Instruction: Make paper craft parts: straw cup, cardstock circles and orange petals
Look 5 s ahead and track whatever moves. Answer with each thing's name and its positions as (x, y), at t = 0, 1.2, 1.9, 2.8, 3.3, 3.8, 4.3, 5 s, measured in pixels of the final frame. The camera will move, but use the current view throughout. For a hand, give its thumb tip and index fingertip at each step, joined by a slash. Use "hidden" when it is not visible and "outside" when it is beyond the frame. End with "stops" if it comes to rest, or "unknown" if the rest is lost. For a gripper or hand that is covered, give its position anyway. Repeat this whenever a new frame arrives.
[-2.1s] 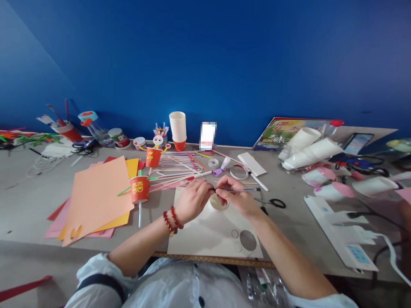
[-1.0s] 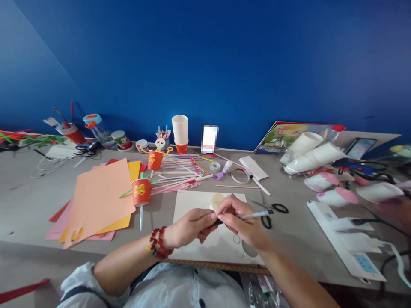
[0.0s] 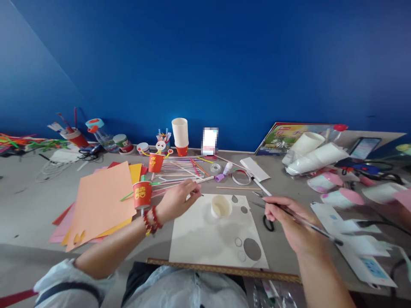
white paper cup: (221, 206) (210, 195) (215, 188) (224, 195) (225, 195) (222, 194) (219, 194) (218, 193)
black and white pen: (297, 217) (242, 223) (244, 217) (236, 209) (237, 209) (240, 207) (228, 200) (228, 200)
white cardstock sheet with round holes: (216, 230) (210, 228) (208, 232) stops
left hand: (199, 193)/(199, 195) (215, 209)/(216, 185) (217, 199)/(216, 180) (219, 207)/(219, 185) (219, 206)/(218, 188) (218, 207)/(218, 190) (217, 208)/(219, 190) (221, 206)/(220, 183)
right hand: (267, 204)/(263, 199) (234, 223)/(229, 209) (237, 211)/(230, 200) (229, 209)/(227, 193) (230, 208)/(227, 193) (227, 213)/(230, 188) (219, 204)/(217, 182) (220, 205)/(221, 181)

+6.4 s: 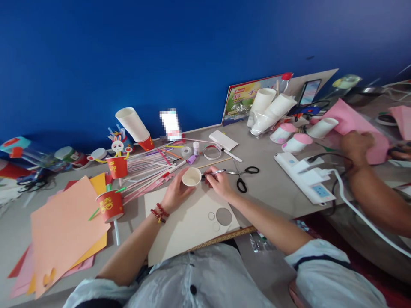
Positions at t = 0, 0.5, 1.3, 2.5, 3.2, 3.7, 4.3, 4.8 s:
black and white pen: (214, 173) (214, 174) (213, 177) (207, 193) (211, 189) (215, 179) (216, 168) (206, 173)
right hand: (207, 176)/(206, 177) (205, 177)/(205, 180) (206, 179)/(206, 182) (199, 193)/(198, 195) (203, 190)/(203, 193) (208, 182)/(208, 185) (208, 169)/(207, 168) (198, 174)/(195, 171)

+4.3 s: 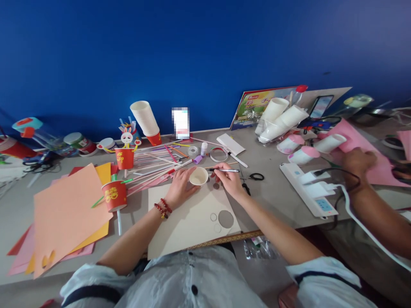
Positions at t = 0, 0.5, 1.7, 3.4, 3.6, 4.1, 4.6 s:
black and white pen: (223, 170) (212, 173) (213, 176) (220, 175) (219, 175) (222, 180) (236, 180)
left hand: (199, 186)/(197, 167) (200, 187)/(198, 167) (194, 189)/(202, 188) (189, 190)/(194, 194) stops
right hand: (215, 170)/(214, 168) (205, 173)/(202, 170) (203, 174)/(200, 171) (213, 176)/(214, 180) (212, 176)/(212, 179) (215, 180)/(216, 184) (227, 176)/(228, 178)

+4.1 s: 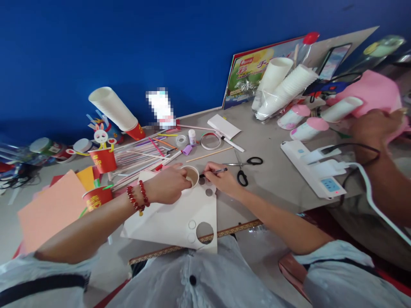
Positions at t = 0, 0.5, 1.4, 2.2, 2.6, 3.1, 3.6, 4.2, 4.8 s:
black and white pen: (215, 172) (229, 172) (189, 203) (193, 206) (225, 162) (210, 164) (213, 194) (229, 169) (195, 165)
white cardstock sheet with round holes: (176, 213) (176, 213) (176, 213) (176, 213) (176, 213) (176, 213) (173, 215) (161, 231) (161, 231)
left hand: (179, 188)/(183, 192) (178, 187)/(183, 191) (179, 187)/(183, 191) (178, 186)/(184, 192) (177, 186)/(187, 190) (177, 191)/(187, 191) (181, 195)/(183, 193) (186, 197)/(187, 194) (202, 192)/(196, 188)
right hand: (206, 173)/(207, 178) (218, 168)/(219, 171) (186, 199)/(181, 194) (195, 206)/(188, 205) (217, 161)/(216, 165) (203, 164)/(199, 164) (213, 199)/(202, 196) (223, 172)/(215, 163) (189, 169)/(183, 168)

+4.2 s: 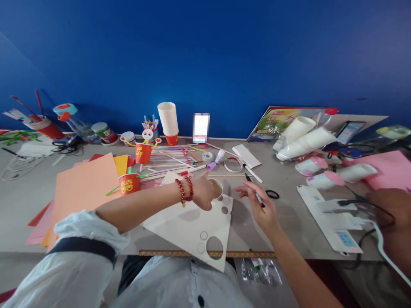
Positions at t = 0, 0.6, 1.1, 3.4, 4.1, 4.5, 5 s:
black and white pen: (255, 191) (226, 179) (214, 158) (194, 170) (198, 169) (210, 168) (224, 172)
left hand: (209, 206)/(209, 203) (224, 205)/(217, 201) (227, 208)/(217, 196) unknown
right hand: (250, 192)/(242, 183) (221, 180)/(213, 178) (208, 157)/(210, 161) (193, 181)/(193, 180) (199, 176)/(199, 175) (206, 173)/(207, 175) (217, 174)/(216, 178)

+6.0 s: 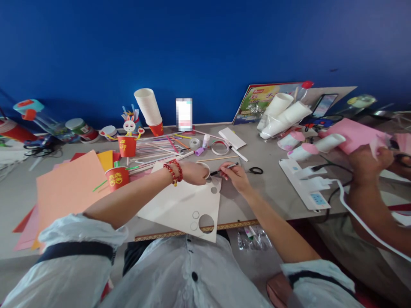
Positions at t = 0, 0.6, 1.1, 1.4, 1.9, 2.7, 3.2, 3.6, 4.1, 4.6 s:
white paper cup: (204, 170) (202, 162) (212, 146) (220, 149) (222, 149) (232, 157) (223, 146) (222, 146) stops
black and white pen: (224, 169) (215, 188) (216, 191) (216, 191) (218, 189) (219, 193) (220, 193) (220, 193) (220, 188) (212, 168)
white cardstock sheet with round holes: (183, 203) (182, 202) (184, 203) (184, 205) (187, 203) (189, 209) (189, 208) (188, 208) (187, 204) (188, 204)
left hand: (203, 180)/(202, 181) (200, 164)/(199, 165) (212, 153)/(213, 156) (218, 156)/(218, 159) (219, 156)/(223, 156) (224, 160)/(228, 161) (217, 153)/(222, 153) (217, 152)/(221, 153) (202, 169)/(202, 164) (194, 185)/(194, 173)
right hand: (222, 165)/(221, 171) (214, 195)/(206, 188) (215, 198)/(208, 191) (217, 199)/(208, 192) (225, 198)/(212, 194) (226, 201)/(215, 199) (227, 201)/(216, 199) (226, 201)/(215, 198) (227, 195)/(215, 194) (210, 183)/(205, 169)

